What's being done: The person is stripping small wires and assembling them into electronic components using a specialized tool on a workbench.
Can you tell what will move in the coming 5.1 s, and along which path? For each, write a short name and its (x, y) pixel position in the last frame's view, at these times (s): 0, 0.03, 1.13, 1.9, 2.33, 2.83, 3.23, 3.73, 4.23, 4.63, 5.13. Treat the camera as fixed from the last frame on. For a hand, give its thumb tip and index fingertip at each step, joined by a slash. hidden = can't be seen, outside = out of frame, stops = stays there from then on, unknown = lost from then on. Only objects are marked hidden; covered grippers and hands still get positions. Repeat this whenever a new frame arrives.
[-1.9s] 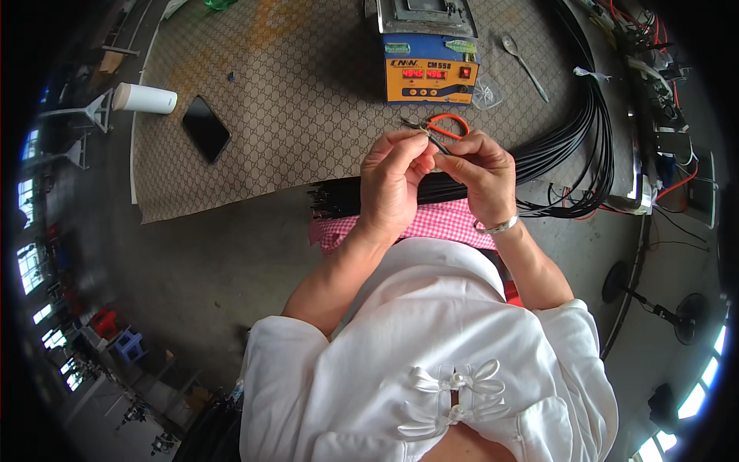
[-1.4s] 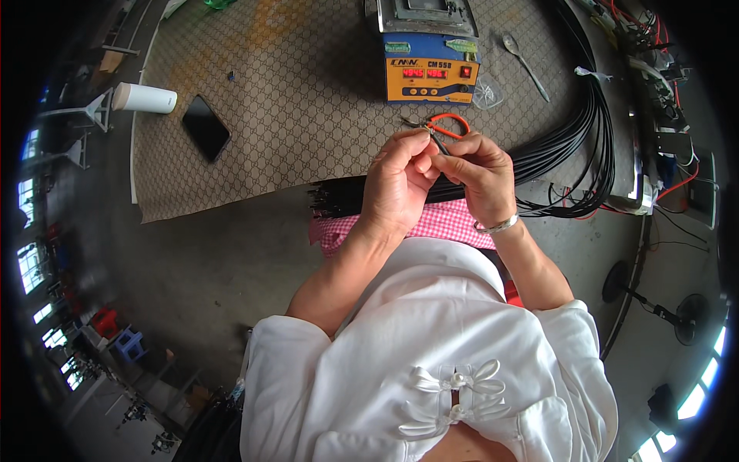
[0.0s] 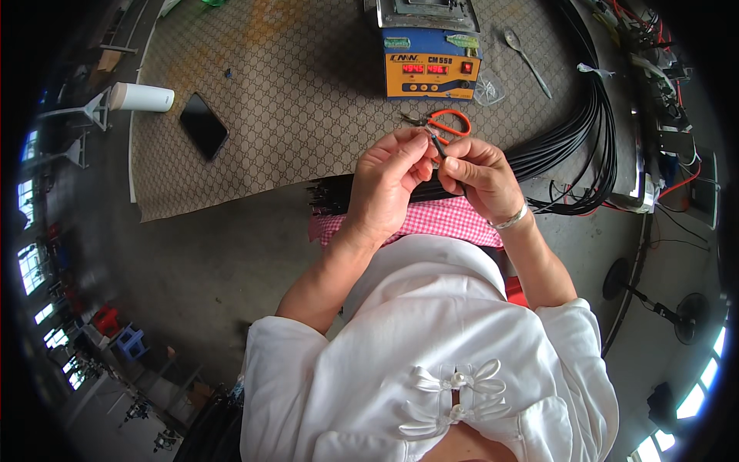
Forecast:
black cable with stripped end: (440, 149) (440, 149) (444, 154) (448, 146) (448, 146) (446, 148) (446, 154) (442, 157) (448, 156) (451, 156) (496, 103)
right hand: (451, 159)/(446, 158) (452, 159)/(447, 158) (461, 160)/(450, 162) (461, 153)/(453, 155) (461, 152)/(453, 154) (461, 156)/(452, 157) (462, 160)/(452, 161) (461, 160)/(451, 165) (466, 159)/(455, 163) (468, 160)/(459, 162) (508, 113)/(505, 110)

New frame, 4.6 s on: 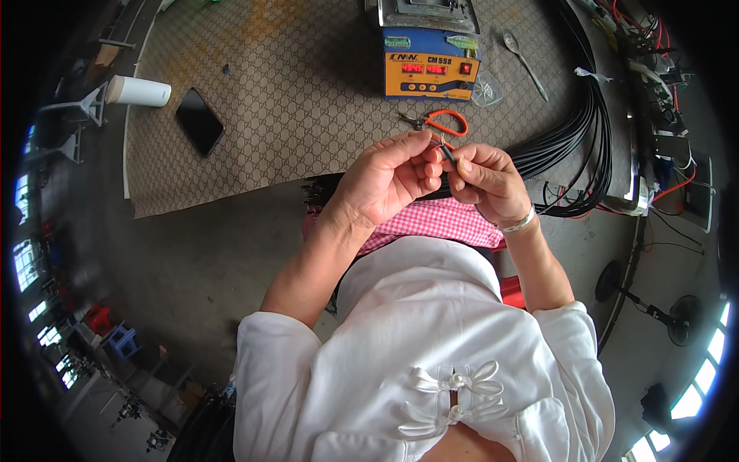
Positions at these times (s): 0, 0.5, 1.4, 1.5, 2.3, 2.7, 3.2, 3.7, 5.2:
black cable with stripped end: (449, 155) (494, 104) (508, 97) (506, 97) (511, 80) (500, 66) (473, 72) (460, 82) (461, 5)
left hand: (415, 131)/(432, 136) (406, 141)/(419, 142) (396, 156)/(403, 155) unknown
right hand: (466, 159)/(457, 162) (506, 115)/(503, 111) (516, 101)/(513, 93) (517, 101)/(513, 93) (522, 88)/(516, 81) (511, 68)/(504, 61) (485, 77)/(479, 67) (473, 87)/(468, 79) (472, 7)/(466, 3)

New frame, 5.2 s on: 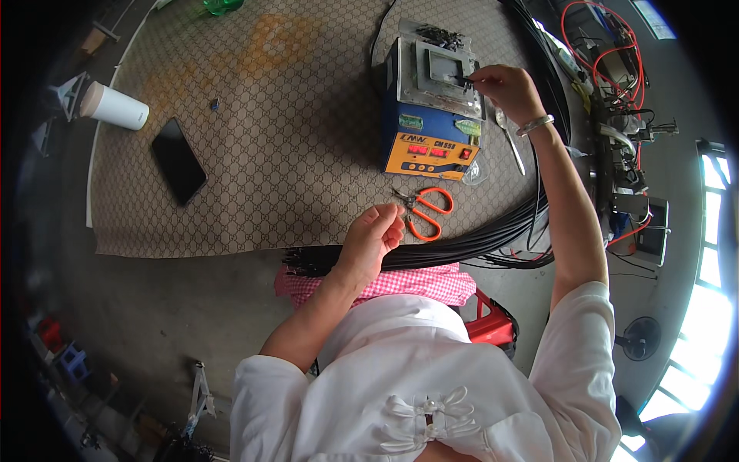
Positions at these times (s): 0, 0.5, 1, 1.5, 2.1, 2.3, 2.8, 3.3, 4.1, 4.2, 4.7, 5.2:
black cable with stripped end: (468, 79) (462, 81) (468, 80) (462, 81) (472, 76) (471, 76) (464, 77) (463, 78) (471, 76) (470, 77) (470, 82) (475, 127)
right hand: (479, 83)/(473, 77) (475, 85)/(470, 76) (478, 84)/(472, 77) (474, 85)/(469, 77) (481, 82)/(481, 77) (481, 80)/(480, 75) (475, 82)/(474, 79) (474, 81)/(472, 78) (477, 80)/(477, 75) (476, 82)/(477, 76) (480, 92)/(476, 85) (485, 139)/(483, 130)

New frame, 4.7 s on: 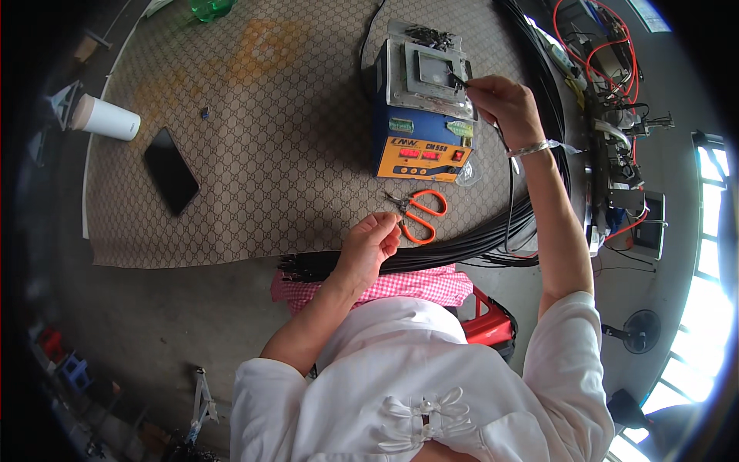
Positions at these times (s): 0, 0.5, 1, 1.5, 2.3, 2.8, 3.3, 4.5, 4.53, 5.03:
black cable with stripped end: (461, 82) (467, 128) (464, 161) (452, 181) (458, 87) (446, 83) (447, 130) (398, 242) (398, 242) (385, 243)
orange-handled scissors: (415, 210) (415, 210) (415, 210) (415, 210) (415, 210) (415, 210) (415, 210) (408, 213) (408, 213) (444, 227)
right hand: (471, 92)/(468, 85) (477, 141)/(475, 131) (477, 174)/(471, 168) (467, 187)/(460, 183) (464, 92)/(464, 87) (456, 86)/(455, 82) (453, 141)/(450, 135) (419, 209)/(411, 195) (419, 208)/(411, 193) (436, 224)/(413, 210)

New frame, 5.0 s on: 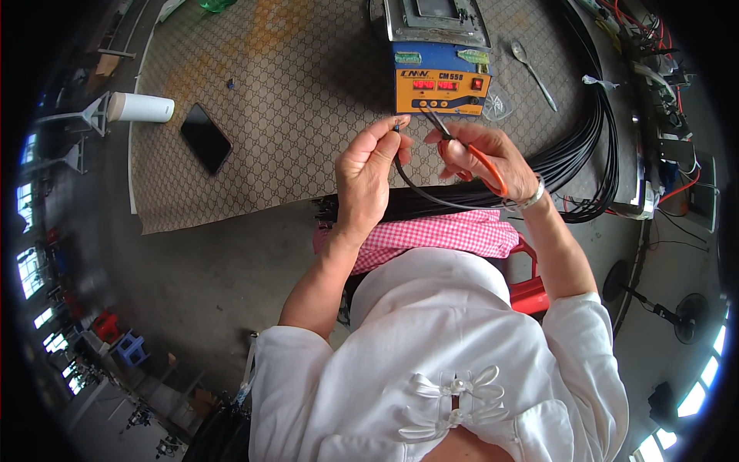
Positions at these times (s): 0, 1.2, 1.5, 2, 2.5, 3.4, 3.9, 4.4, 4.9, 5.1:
black cable with stripped end: (401, 171) (394, 174) (398, 175) (396, 178) (402, 180) (407, 179) (517, 219) (555, 193) hidden hidden
orange-handled scissors: (464, 154) (449, 168) (464, 161) (451, 163) (443, 145) (439, 144) (447, 142) stops
left hand: (395, 134)/(405, 118) (397, 140)/(402, 123) (395, 144)/(405, 126) (385, 142)/(397, 130) (391, 144)/(400, 133) (388, 137)/(400, 134) (471, 200)/(469, 187) (468, 199)/(470, 194) (478, 205)/(477, 192) (500, 217)/(506, 191)
right hand: (449, 146)/(431, 140) (427, 168)/(429, 150) (435, 169)/(435, 149) (431, 165)/(440, 144) (435, 151)/(440, 135) (442, 145)/(440, 127) (528, 240)/(533, 240) (575, 170)/(571, 176) (580, 160)/(578, 166) (596, 163)/(590, 164)

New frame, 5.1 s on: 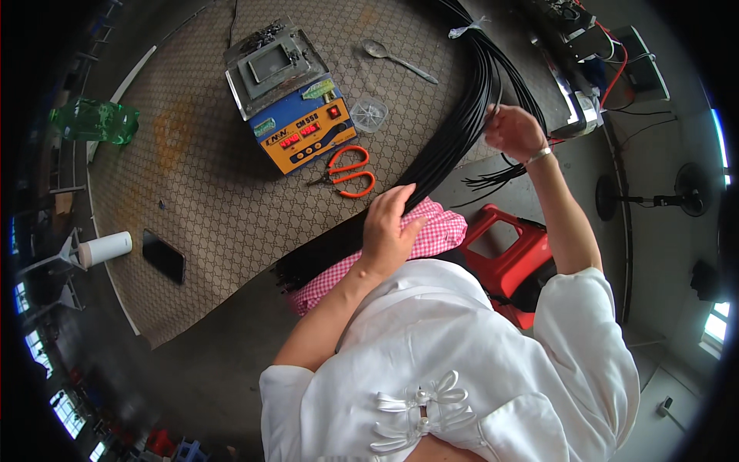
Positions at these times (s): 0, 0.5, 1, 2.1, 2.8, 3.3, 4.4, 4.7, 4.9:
black cable with stripped end: (497, 106) (480, 153) (398, 195) (365, 223) (353, 211) (349, 201) stops
left hand: (420, 216)/(412, 189) (354, 249)/(350, 240) (356, 236)/(350, 230) (353, 228)/(353, 219) (323, 219)/(315, 214) (330, 204)/(334, 195) (332, 203)/(331, 194) (328, 204)/(331, 200) (326, 203)/(329, 197)
right hand: (500, 108)/(494, 113) (490, 136)/(497, 146) (417, 185)/(410, 185) (374, 220)/(368, 213) (369, 210)/(367, 205) (364, 200)/(364, 204) (363, 206)/(367, 198) stops

